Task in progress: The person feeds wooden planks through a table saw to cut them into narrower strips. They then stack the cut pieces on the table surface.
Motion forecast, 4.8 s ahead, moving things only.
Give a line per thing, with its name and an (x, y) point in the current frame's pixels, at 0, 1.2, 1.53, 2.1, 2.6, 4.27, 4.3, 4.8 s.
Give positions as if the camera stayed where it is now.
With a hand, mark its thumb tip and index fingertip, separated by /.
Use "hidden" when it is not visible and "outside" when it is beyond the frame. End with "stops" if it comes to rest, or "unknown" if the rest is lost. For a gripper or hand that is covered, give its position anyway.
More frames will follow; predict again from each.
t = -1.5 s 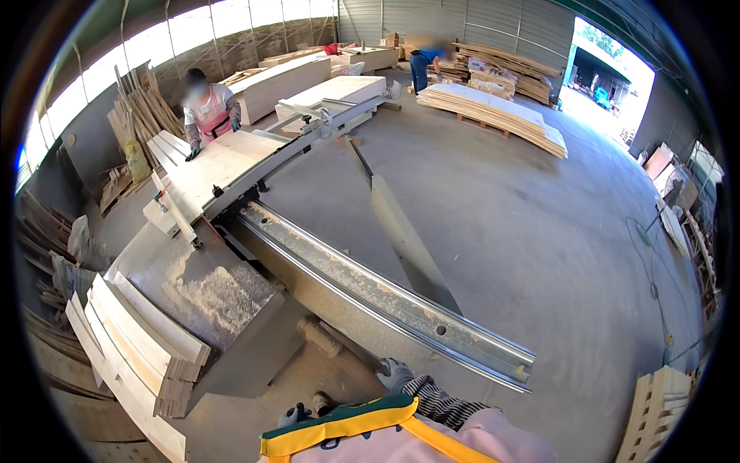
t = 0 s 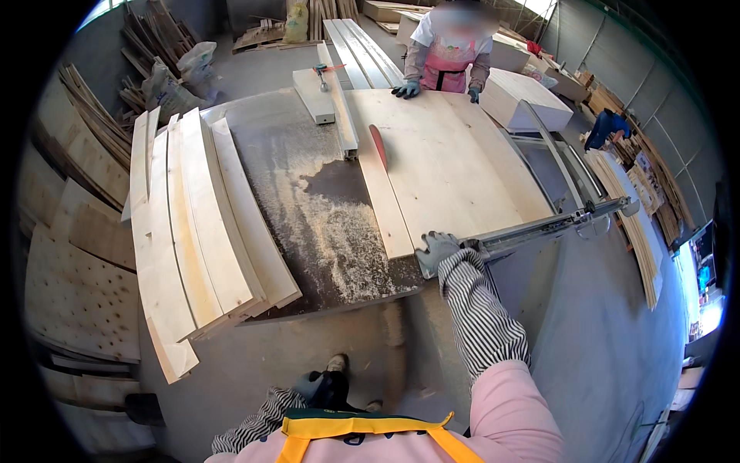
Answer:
sliding saw carriage with metal crosscut fence: (543, 228) (602, 375) (606, 394) (589, 359) (528, 249) (611, 257) stops
wide wooden panel: (457, 168) (569, 220) stops
narrow wooden strip: (380, 191) (411, 275) (415, 306) (281, 249) (257, 238) (251, 210) stops
left hand: (327, 373)/(328, 380) (434, 351)/(423, 355) (427, 391)/(422, 384) (314, 323)/(314, 321) (312, 339)/(315, 339) (336, 379)/(341, 382) (339, 382)/(343, 385) (347, 392)/(350, 396)
right hand: (420, 251)/(428, 234) (453, 392)/(465, 369) (463, 412)/(473, 397) (465, 384)/(469, 372) (433, 267)/(445, 248) (446, 392)/(460, 381) (447, 393)/(461, 383) (455, 406)/(468, 397)

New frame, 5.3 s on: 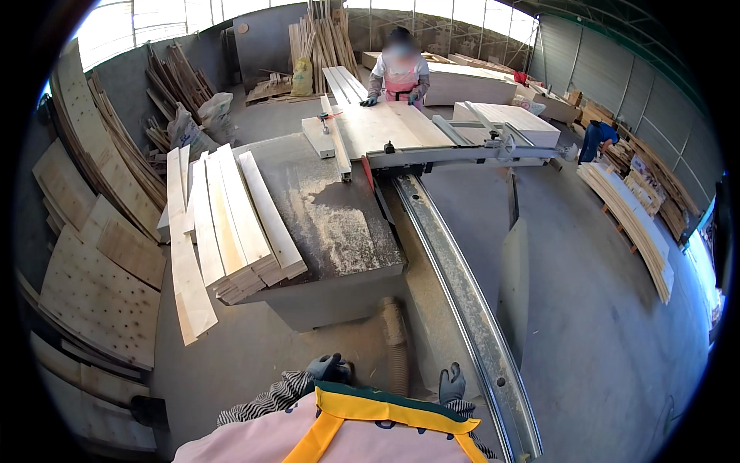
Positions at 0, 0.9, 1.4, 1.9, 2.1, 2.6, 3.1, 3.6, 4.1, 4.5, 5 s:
sliding saw carriage with metal crosscut fence: (462, 154) (462, 154) (448, 152) (488, 181) (512, 205) (570, 273) (553, 297) (517, 249) (446, 193) (470, 149) (470, 149)
wide wooden panel: (393, 127) (393, 127) (397, 141) (423, 171) (436, 192) (388, 123) stops
narrow wooden strip: hidden (357, 155) (357, 155) (357, 155) (382, 209) (411, 257) (336, 240) (279, 224) (278, 214) (272, 209) (270, 211)
left hand: (338, 354)/(344, 362) (324, 348)/(330, 356) (319, 347)/(323, 355) (372, 276)/(378, 290) (395, 278)/(392, 292) (410, 328)/(408, 335) (350, 311)/(348, 319) (288, 271)/(289, 282) (313, 300)/(320, 306) (296, 267)/(307, 275) (312, 288)/(316, 294)
right hand: (442, 373)/(455, 364) (419, 292)/(428, 281) (399, 229)/(405, 215) (414, 283)/(423, 268) (424, 308)/(432, 291) (452, 360)/(457, 343) (462, 379)/(463, 368) (447, 337)/(449, 327) (413, 245)/(418, 231) (393, 278)/(398, 263) (409, 352)/(417, 339)

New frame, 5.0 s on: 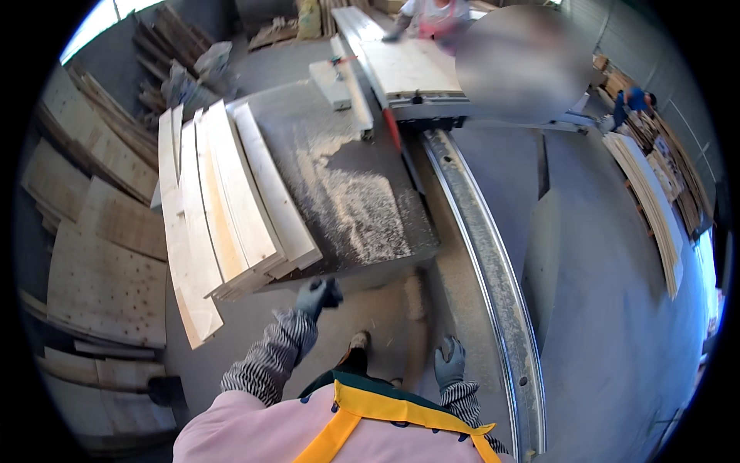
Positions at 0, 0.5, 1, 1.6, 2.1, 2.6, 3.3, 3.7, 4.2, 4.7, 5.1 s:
sliding saw carriage with metal crosscut fence: (480, 113) (480, 113) (480, 113) (480, 113) (480, 113) (480, 113) (480, 113) (528, 166) (584, 219) (610, 290) (621, 333)
wide wooden panel: (416, 67) (416, 67) (416, 67) (416, 67) (416, 67) (416, 67) (416, 67) (433, 114) (504, 151) (564, 243) (583, 279)
narrow wooden strip: hidden hidden hidden hidden hidden hidden (376, 117) (376, 117) (376, 117) (448, 229) (477, 260)
left hand: (330, 279)/(334, 284) (357, 354)/(357, 357) (363, 363)/(366, 365) (358, 364)/(359, 368) (358, 363)/(360, 367) (355, 364)/(355, 367) (339, 351)/(341, 357) (340, 339)/(342, 344) (405, 254)/(411, 267) (437, 290)/(434, 297) (454, 288)/(451, 305)
right hand: (438, 352)/(447, 338) (455, 371)/(465, 360) (461, 379)/(473, 369) (454, 374)/(466, 364) (455, 373)/(466, 362) (457, 363)/(467, 353) (445, 205)/(455, 184) (435, 207)/(445, 194) (455, 264)/(462, 252) (471, 328)/(479, 312) (478, 364)/(486, 344)

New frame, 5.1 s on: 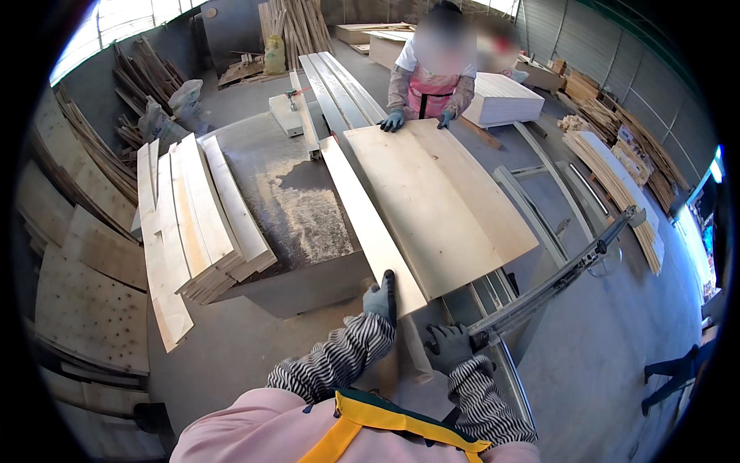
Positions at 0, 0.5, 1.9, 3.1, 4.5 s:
sliding saw carriage with metal crosscut fence: (561, 281) (528, 293) (435, 120) stops
narrow wooden strip: (368, 220) (326, 240) (218, 180) (229, 201) (229, 201)
left hand: (385, 273)/(389, 292) (360, 326)/(363, 332) (260, 258)/(273, 265) (322, 337)/(331, 345) (327, 352)/(332, 359)
right hand: (426, 346)/(432, 327) (440, 361)/(444, 350) (373, 239)/(382, 220) (428, 357)/(439, 347) (424, 363)/(433, 355)

